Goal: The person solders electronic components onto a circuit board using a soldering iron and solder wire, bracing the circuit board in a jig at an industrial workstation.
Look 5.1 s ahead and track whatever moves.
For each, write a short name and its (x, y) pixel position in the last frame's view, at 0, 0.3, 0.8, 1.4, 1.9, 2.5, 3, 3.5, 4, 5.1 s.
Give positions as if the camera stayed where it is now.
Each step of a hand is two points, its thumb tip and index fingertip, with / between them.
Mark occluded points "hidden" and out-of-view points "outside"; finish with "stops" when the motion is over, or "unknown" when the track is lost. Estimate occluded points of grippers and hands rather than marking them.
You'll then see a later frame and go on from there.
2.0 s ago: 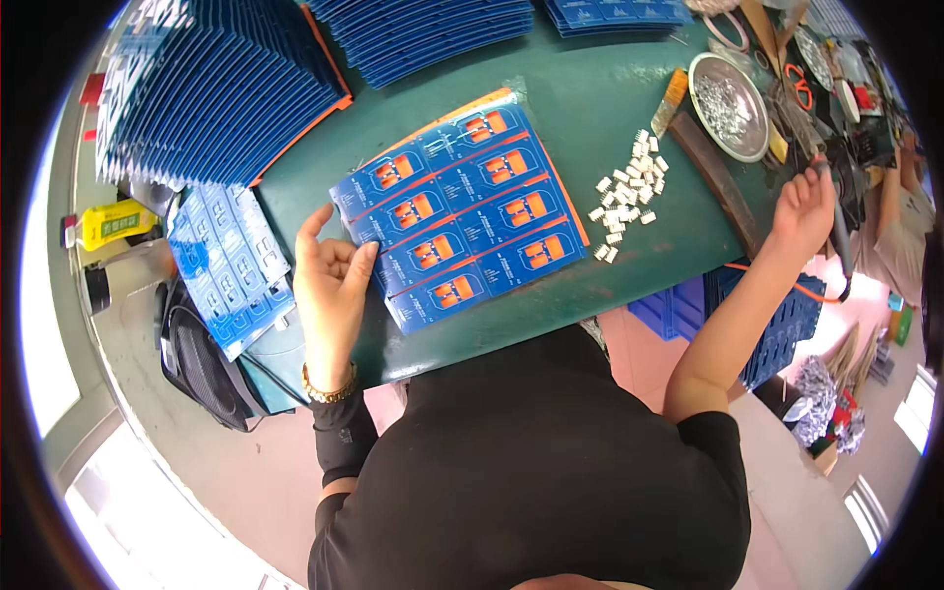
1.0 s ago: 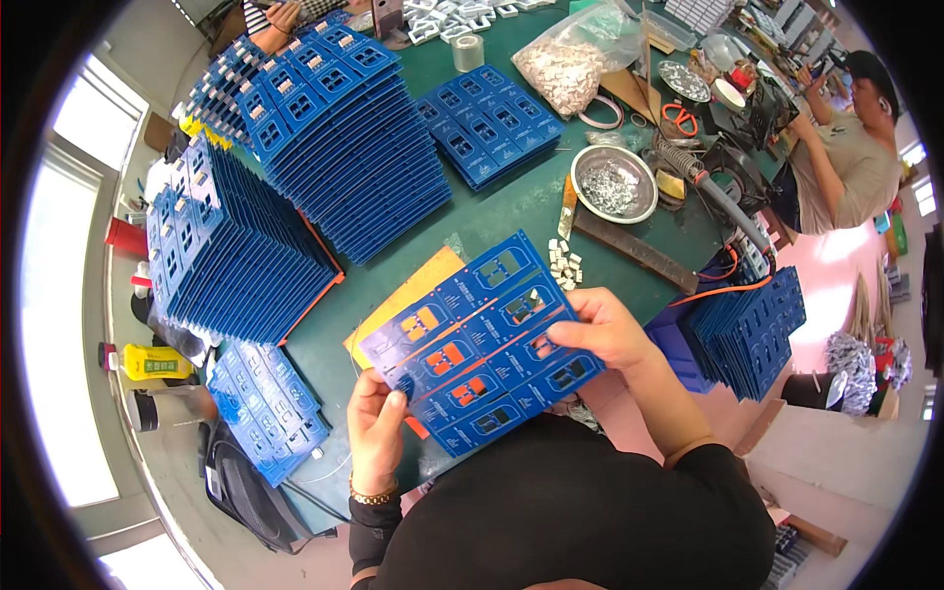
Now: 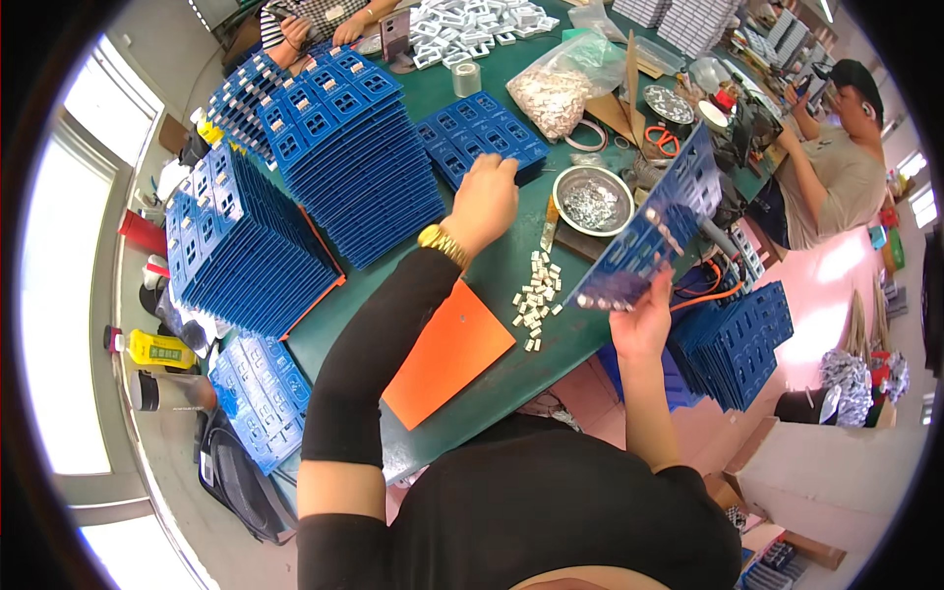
blue circuit board panel: (653, 229) (662, 308) (620, 265) (618, 246) (519, 134) (482, 137) stops
blue circuit board panel: (481, 136) (489, 132) (485, 129) (482, 134) (456, 149) hidden hidden hidden hidden hidden
orange plastic jig plate: (438, 350) (438, 350) (438, 350) (438, 350) (438, 350) (438, 350) (438, 350) (439, 343) (392, 358) (213, 193)
left hand: (509, 187)/(510, 168) (502, 172)/(490, 144) (494, 167)/(494, 158) (502, 178)/(495, 173) (474, 266)/(476, 241) (381, 371)/(381, 346) (366, 380)/(367, 356) (385, 403)/(384, 364) (290, 391)/(286, 362) (205, 133)/(205, 135)
right hand: (664, 273)/(655, 256) (675, 293)/(663, 277) (657, 280)/(643, 267) (661, 271)/(647, 254) (582, 125)/(578, 114) (525, 116)/(525, 114) (530, 124)/(537, 124) (505, 283)/(458, 292) (455, 341)/(424, 321) (228, 223)/(238, 174)

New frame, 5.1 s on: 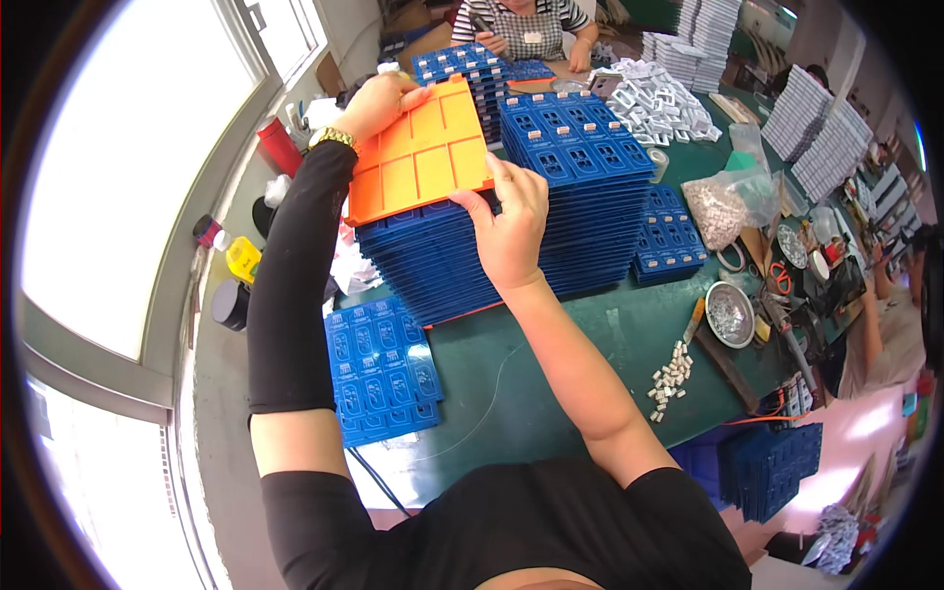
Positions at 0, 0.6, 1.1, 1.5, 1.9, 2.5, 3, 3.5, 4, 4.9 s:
blue circuit board panel: hidden hidden hidden hidden hidden hidden hidden hidden (538, 398) (578, 395)
orange plastic jig plate: (419, 152) (422, 162) (425, 162) (420, 162) (415, 162) (406, 159) (389, 155) (397, 171) (522, 303) (576, 401)
left hand: (431, 89)/(418, 90) (436, 101)/(417, 105) (429, 107)/(416, 112) (429, 105)/(417, 109) (432, 105)/(419, 107) (416, 107)/(403, 111) (403, 97)/(393, 104) (392, 105)/(373, 126) (427, 238)/(450, 253) (515, 412)/(524, 407)
right hand: (453, 194)/(491, 156) (464, 200)/(494, 170) (434, 263)/(445, 217) (423, 256)/(434, 216) (408, 233)/(419, 216) (398, 198)/(399, 206) (372, 187)/(387, 194) (410, 208)/(436, 200) (627, 338)/(594, 299) (630, 377)/(601, 382)

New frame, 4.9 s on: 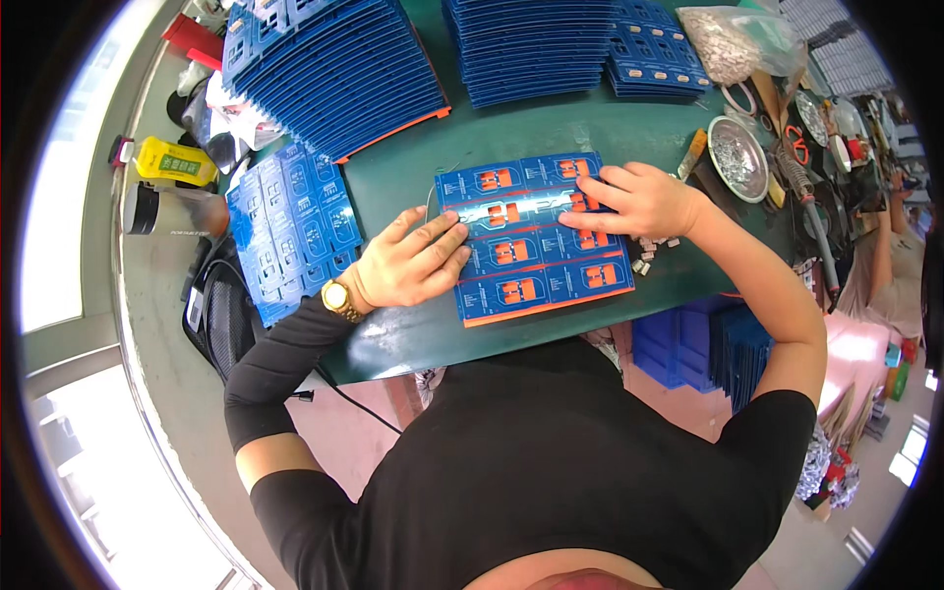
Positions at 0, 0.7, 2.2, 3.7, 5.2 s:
gray and orange soldering iron: (819, 236) (819, 236) (805, 318) (511, 262) (528, 293)
thin silver solder wire: (429, 199) (429, 199) (423, 186) (422, 220) (433, 244)
left hand: (452, 259)/(461, 252) (444, 278)/(467, 261) (413, 200)/(404, 196) (425, 232)/(418, 235) (433, 256)/(420, 262)
right hand: (606, 216)/(564, 219) (614, 230)/(574, 224) (820, 259)/(830, 258) (502, 245)/(495, 225) (514, 284)/(508, 257)

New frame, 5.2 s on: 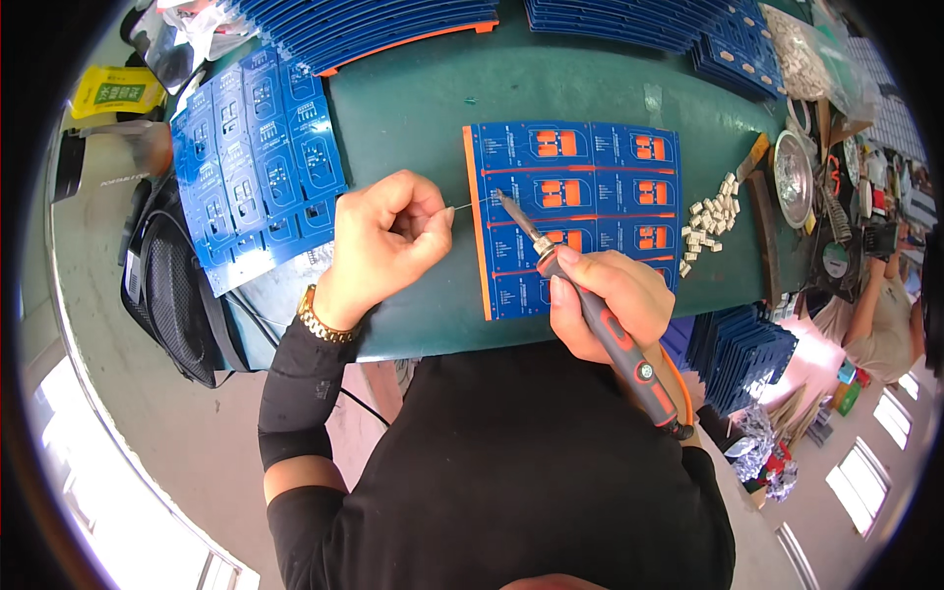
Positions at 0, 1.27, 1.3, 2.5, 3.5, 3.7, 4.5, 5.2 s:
gray and orange soldering iron: (602, 317) (591, 333) (592, 334) (598, 364) (588, 376) (596, 385) (591, 404) (590, 413)
thin silver solder wire: (457, 208) (467, 210) (467, 211) (479, 255) (469, 280) (470, 296) (487, 296) (493, 300)
left hand: (444, 215)/(427, 222) (450, 219)/(437, 220) (451, 219)/(438, 221) (468, 265)/(455, 266) (453, 281)/(458, 280) (450, 301)/(456, 299) (473, 304)/(471, 306) (482, 311)/(480, 305)
right hand: (558, 276)/(566, 248) (552, 290)/(553, 267) (553, 291)/(555, 268) (560, 329)/(562, 310) (558, 340)/(561, 324) (560, 352)/(568, 336) (558, 371)/(562, 359) (555, 382)/(561, 370)

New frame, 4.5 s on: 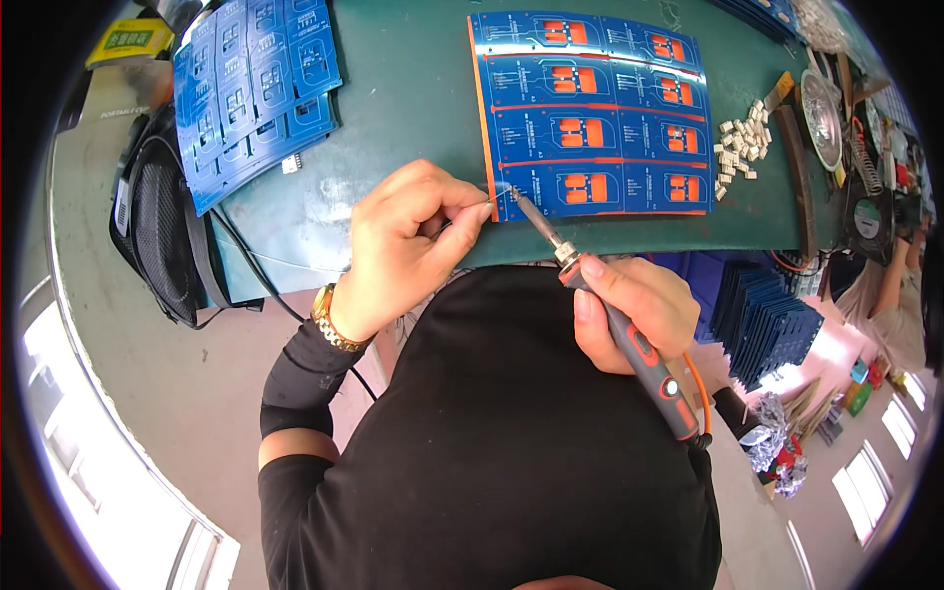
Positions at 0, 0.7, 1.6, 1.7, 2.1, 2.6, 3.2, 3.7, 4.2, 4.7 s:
gray and orange soldering iron: (622, 327) (621, 341) (618, 338) (618, 338) (617, 334) (668, 306) (784, 226) (768, 166) (741, 147) (730, 147)
thin silver solder wire: (493, 199) (500, 206) (442, 222) (442, 221) (441, 214) (393, 179) (606, 224) (547, 24) (552, 57) (550, 58)
left hand: (476, 209)/(474, 208) (488, 220)/(485, 208) (429, 236)/(426, 229) (429, 237)/(425, 231) (428, 226)/(424, 230) (375, 196)/(369, 200) (548, 204)/(562, 228) (527, 32)/(536, 23) (526, 63)/(531, 52) (522, 64)/(529, 56)
right hand: (579, 289)/(585, 260) (576, 303)/(584, 275) (586, 300)/(588, 268) (583, 300)/(585, 269) (583, 298)/(585, 266) (639, 281)/(659, 251) (770, 201)/(791, 177) (734, 134)/(748, 104) (691, 105)/(698, 75) (677, 107)/(687, 74)

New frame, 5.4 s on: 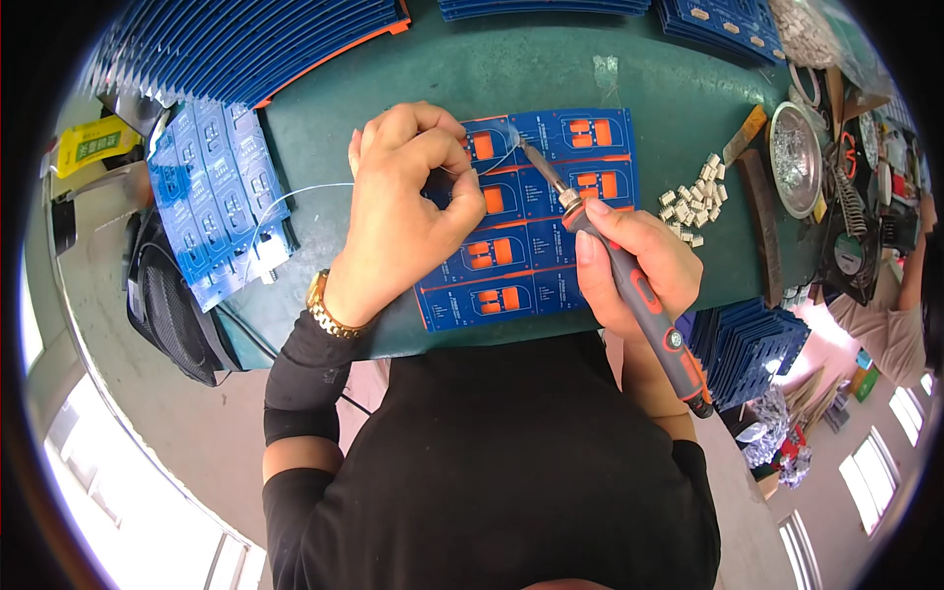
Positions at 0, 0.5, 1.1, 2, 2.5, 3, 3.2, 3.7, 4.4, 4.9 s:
gray and orange soldering iron: (624, 274) (626, 276) (643, 306) (626, 322) (624, 334) (621, 339) (621, 341) (644, 365) (618, 372) (614, 378)
thin silver solder wire: (479, 174) (482, 172) (478, 201) (500, 207) (508, 208) (511, 209) (511, 211) (507, 276) (350, 264) (351, 262)
left hand: (458, 179)/(457, 181) (461, 179)/(460, 180) (454, 207)/(450, 207) (474, 210)/(475, 211) (482, 211)/(481, 214) (484, 209)/(480, 211) (489, 213)/(484, 214) (478, 278)/(487, 272) (506, 253)/(503, 250) (515, 254)/(512, 238)
right hand: (580, 233)/(591, 201) (581, 233)/(594, 202) (610, 271)/(620, 246) (591, 283)/(598, 256) (588, 294)/(594, 269) (586, 299)/(597, 273) (587, 298)/(598, 274) (614, 329)/(626, 309) (590, 333)/(595, 319) (587, 338)/(593, 325)

